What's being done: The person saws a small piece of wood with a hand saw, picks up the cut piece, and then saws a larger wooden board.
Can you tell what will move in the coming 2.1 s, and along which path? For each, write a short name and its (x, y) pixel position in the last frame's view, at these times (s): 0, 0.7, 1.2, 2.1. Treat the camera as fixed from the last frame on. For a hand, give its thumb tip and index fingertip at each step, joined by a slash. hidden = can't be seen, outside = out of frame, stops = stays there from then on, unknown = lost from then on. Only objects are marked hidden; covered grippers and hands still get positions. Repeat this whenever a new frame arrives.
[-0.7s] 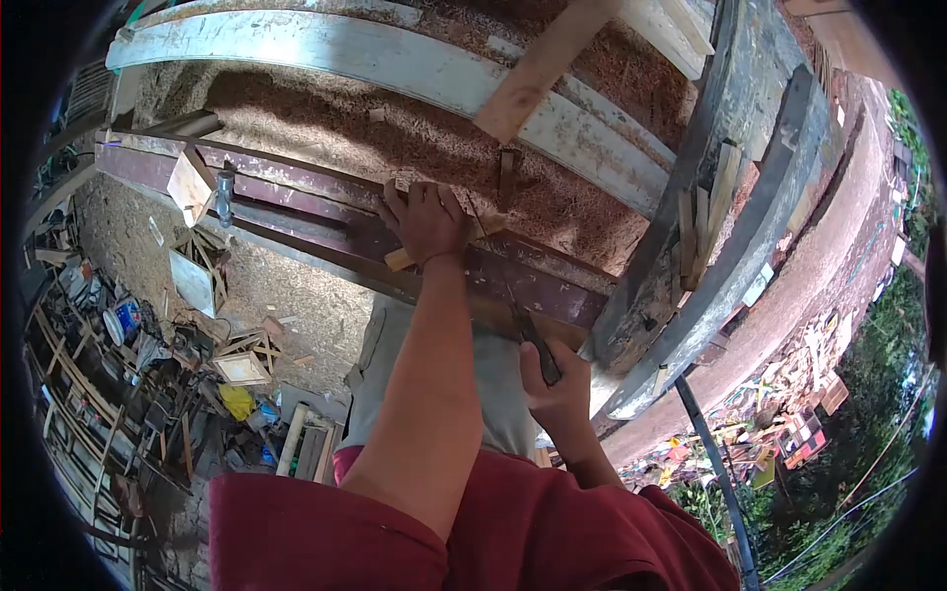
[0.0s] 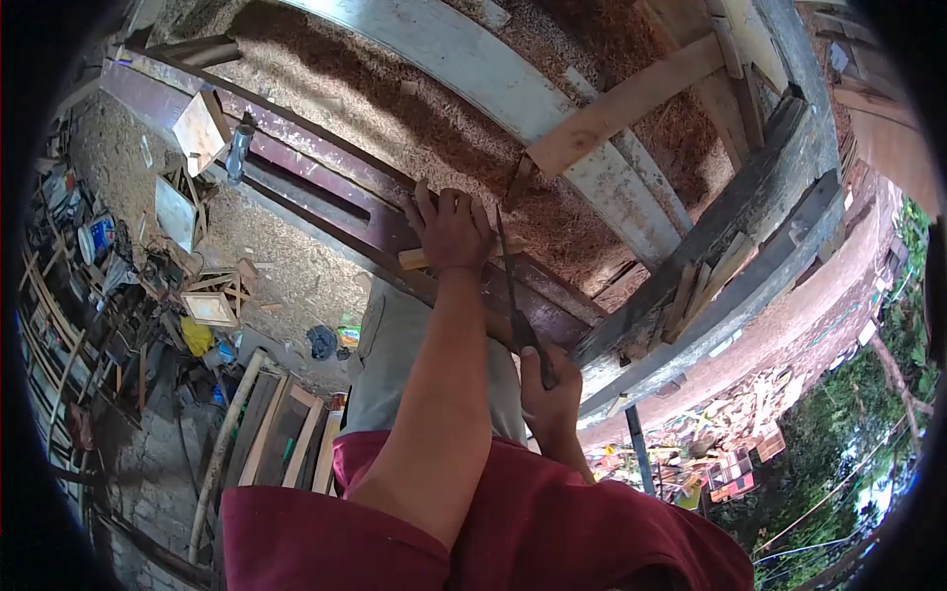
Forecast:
hand saw with dark handle: (515, 307) (506, 310) (528, 348) (507, 287)
left hand: (475, 200)/(466, 198) (478, 202)/(465, 196) (478, 202)/(462, 187) (507, 232)/(490, 220)
right hand: (531, 348)/(524, 343) (505, 350)/(504, 347) (510, 387)/(500, 398) (492, 327)/(478, 336)

